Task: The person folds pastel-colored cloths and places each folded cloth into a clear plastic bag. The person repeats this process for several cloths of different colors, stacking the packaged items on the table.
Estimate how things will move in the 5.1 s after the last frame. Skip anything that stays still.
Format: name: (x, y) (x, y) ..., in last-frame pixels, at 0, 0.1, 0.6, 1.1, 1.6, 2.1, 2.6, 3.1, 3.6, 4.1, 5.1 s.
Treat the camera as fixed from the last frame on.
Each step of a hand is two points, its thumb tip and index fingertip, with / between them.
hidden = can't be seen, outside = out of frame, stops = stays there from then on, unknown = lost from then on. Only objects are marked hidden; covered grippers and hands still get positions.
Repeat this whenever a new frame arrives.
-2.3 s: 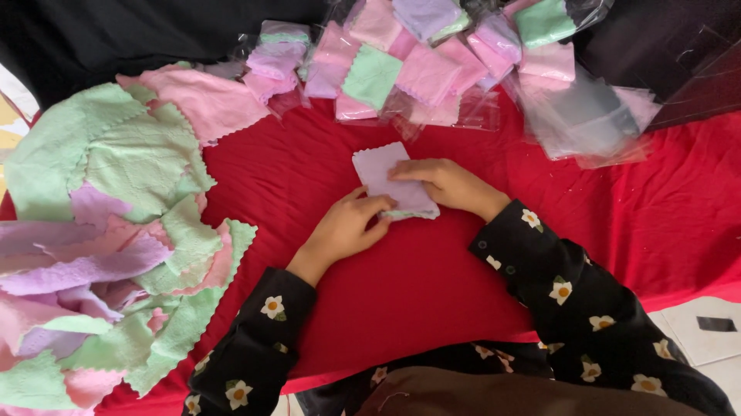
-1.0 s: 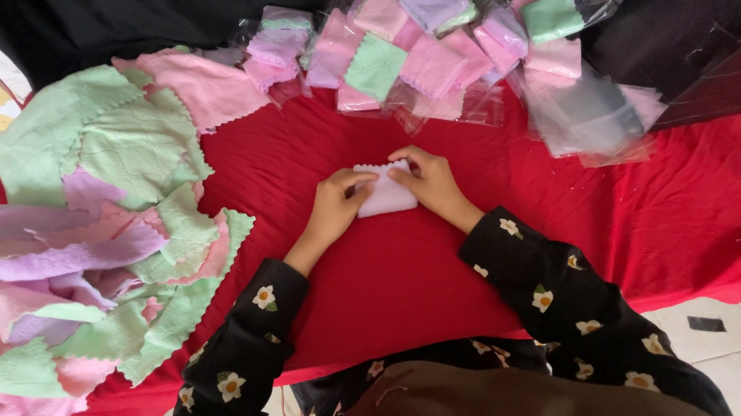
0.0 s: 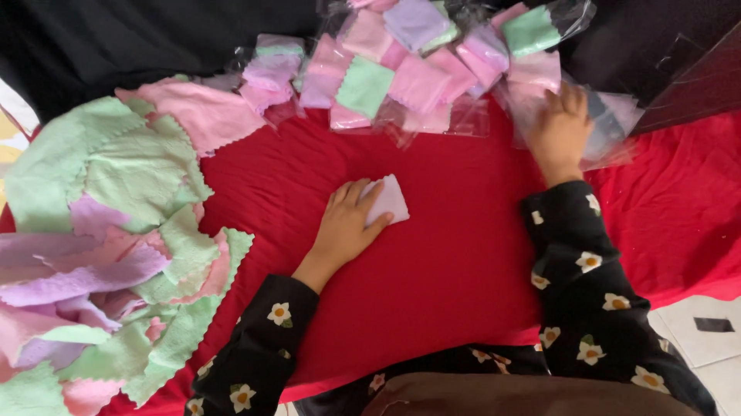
lavender folded cloth: (386, 201) (383, 198) (392, 206) (387, 209) (379, 209) (379, 209) (375, 207) (396, 193) (388, 186) (385, 182) (385, 165)
clear plastic bag: hidden (574, 121) (576, 122) (398, 144) (337, 150) (377, 119) (300, 156) (305, 154) (309, 156) (321, 161) (336, 170)
left hand: (388, 217)/(380, 183) (387, 215)/(379, 182) (398, 225)/(390, 190) (384, 209)/(373, 172) (358, 189)/(335, 162) (373, 197)/(357, 164) (317, 171)/(298, 151) (332, 179)/(303, 147) (343, 183)/(321, 149) (353, 189)/(342, 157) (352, 189)/(342, 160)
right hand: (536, 105)/(543, 96) (550, 116)/(559, 104) (563, 103)/(563, 109) (425, 123)/(405, 135) (375, 185)/(372, 168) (404, 155)/(391, 141) (372, 200)/(368, 177) (390, 201)/(386, 163) (385, 176)/(387, 161) (383, 174)/(403, 156) (380, 179)/(412, 122)

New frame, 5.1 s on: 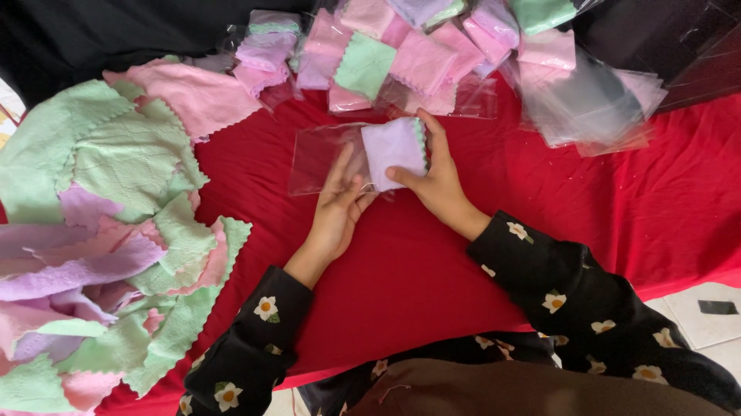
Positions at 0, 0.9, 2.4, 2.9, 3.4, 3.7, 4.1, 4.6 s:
lavender folded cloth: (394, 153) (385, 161) (354, 156) (355, 160) (363, 161) (345, 153) (403, 203) (440, 38)
clear plastic bag: (342, 158) (326, 139) (340, 149) (352, 164) (370, 167) (360, 160) (410, 228) (434, 50)
left hand: (358, 178)/(348, 147) (346, 172)/(343, 150) (377, 185)/(371, 163) (371, 177)/(368, 158) (354, 171)/(362, 158) (332, 161)/(340, 153) (390, 188)/(398, 194) (360, 177)/(399, 181)
right hand: (388, 167)/(422, 106) (381, 169)/(388, 152) (388, 168)/(380, 173) (384, 168)/(390, 179) (391, 172)/(399, 182) (400, 157)/(381, 148) (414, 178)/(405, 153) (429, 134)/(444, 91)

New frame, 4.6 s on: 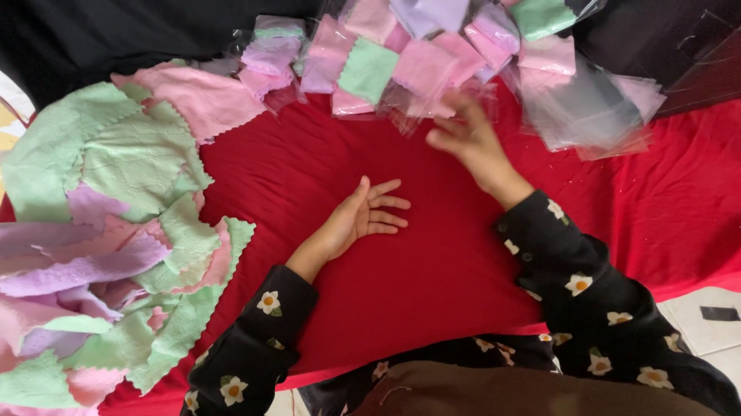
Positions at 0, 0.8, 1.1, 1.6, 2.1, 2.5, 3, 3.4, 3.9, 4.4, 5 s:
mint green cloth: (134, 159) (121, 156) (120, 153) (109, 150) (178, 155) (188, 151) stops
green and lavender two-sided cloth: hidden hidden hidden (114, 144) (202, 134) (207, 137) (376, 205) (384, 234) (385, 218) (390, 212) (380, 198)
left hand: (363, 178)/(401, 183) (127, 159)/(79, 154) (114, 156)/(58, 156) (226, 151)/(208, 120) (199, 162)/(159, 148) (211, 159)/(220, 134) (415, 260)/(441, 256) (388, 233)/(374, 236) (335, 230)/(322, 228) (345, 225)/(330, 220) (312, 195)/(317, 176)

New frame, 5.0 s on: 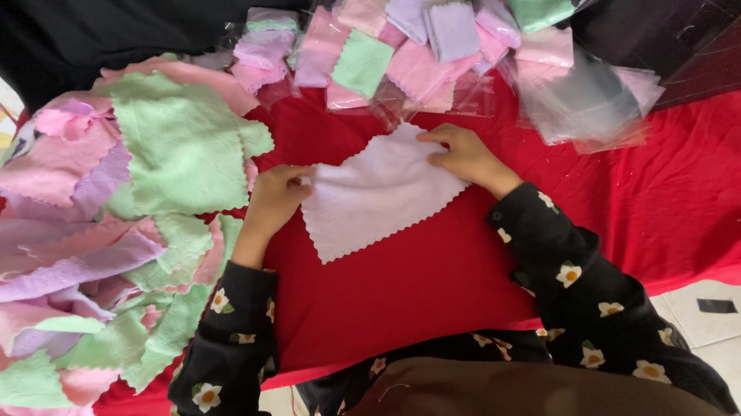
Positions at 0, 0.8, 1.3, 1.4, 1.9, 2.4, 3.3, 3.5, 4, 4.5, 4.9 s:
green and lavender two-sided cloth: (380, 193) (381, 205) (379, 207) (380, 205) (378, 191) (383, 199) (401, 192) (401, 194) (404, 195) (404, 195) (412, 194)
left hand: (311, 190)/(316, 171) (314, 178)/(306, 155) (328, 190)/(314, 170) (324, 185)/(290, 167) (321, 193)/(296, 158) (315, 238)/(302, 180) (372, 196)/(364, 164) (379, 207)/(367, 172) (383, 206)/(359, 160) (400, 231)/(381, 179) (392, 228)/(371, 169)
right hand: (430, 156)/(418, 138) (420, 151)/(419, 143) (415, 156)/(421, 144) (427, 163)/(444, 156) (423, 160)/(436, 132) (424, 186)/(434, 141) (376, 214)/(363, 174) (373, 213)/(367, 174) (395, 211)/(383, 169) (402, 212)/(388, 169) (417, 196)/(422, 163)

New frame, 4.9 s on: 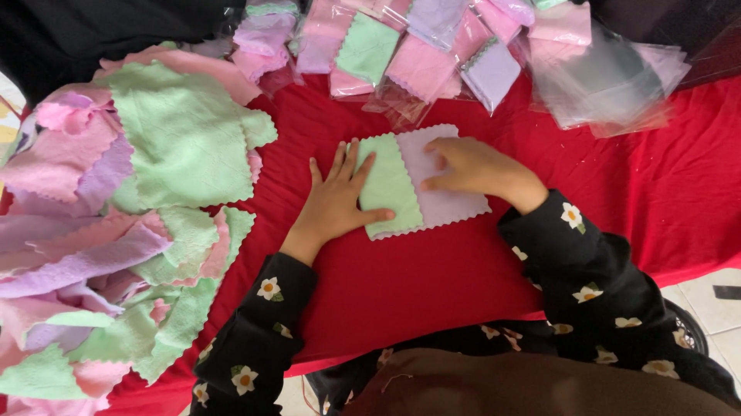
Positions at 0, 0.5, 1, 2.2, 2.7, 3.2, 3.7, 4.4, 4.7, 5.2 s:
green and lavender two-sided cloth: (417, 181) (411, 180) (379, 179) (380, 188) (381, 187) (379, 184) (372, 171) (376, 181) stops
left hand: (396, 217)/(374, 156) (404, 232)/(402, 182) (372, 193)/(384, 154) (357, 167)/(332, 128) (383, 214)/(372, 163) (354, 208)/(363, 202) (362, 223)/(359, 181) (364, 179)/(348, 136) (360, 178)/(347, 142) (380, 184)/(388, 172)
right hand: (421, 184)/(426, 149) (456, 186)/(461, 176) (379, 217)/(380, 201) (380, 178)/(369, 147) (370, 212)/(367, 166) (413, 182)/(376, 188) (391, 188)/(377, 176) (380, 165)/(376, 127) (383, 157)/(381, 145) (383, 157)/(380, 153)

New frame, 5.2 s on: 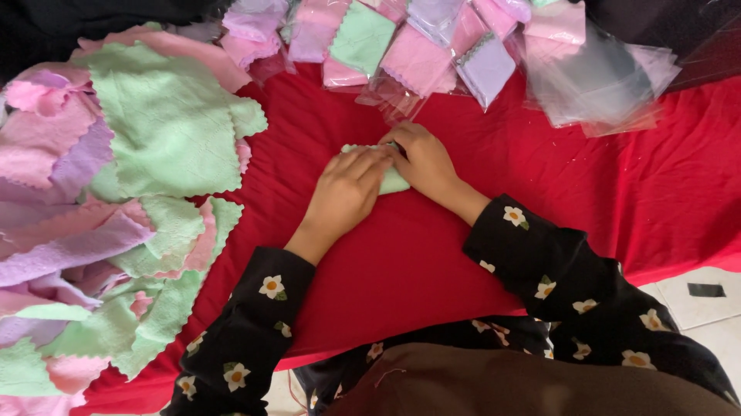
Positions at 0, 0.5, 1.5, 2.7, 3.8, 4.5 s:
green and lavender two-sided cloth: (382, 171) (387, 167) (394, 180) (382, 185) (391, 155) (398, 145)
clear plastic bag: hidden hidden (503, 63) (315, 123) (311, 122) (317, 140)
left hand: (382, 174)/(390, 162) (383, 179)/(385, 149) (395, 199)/(398, 163) (334, 142)/(327, 133) (331, 141)/(320, 126) (360, 162)/(347, 124)
right hand: (384, 147)/(381, 143) (455, 92)/(445, 82) (476, 74)/(482, 52) (377, 173)/(376, 143) (395, 139)/(392, 130) (400, 128)/(403, 117)

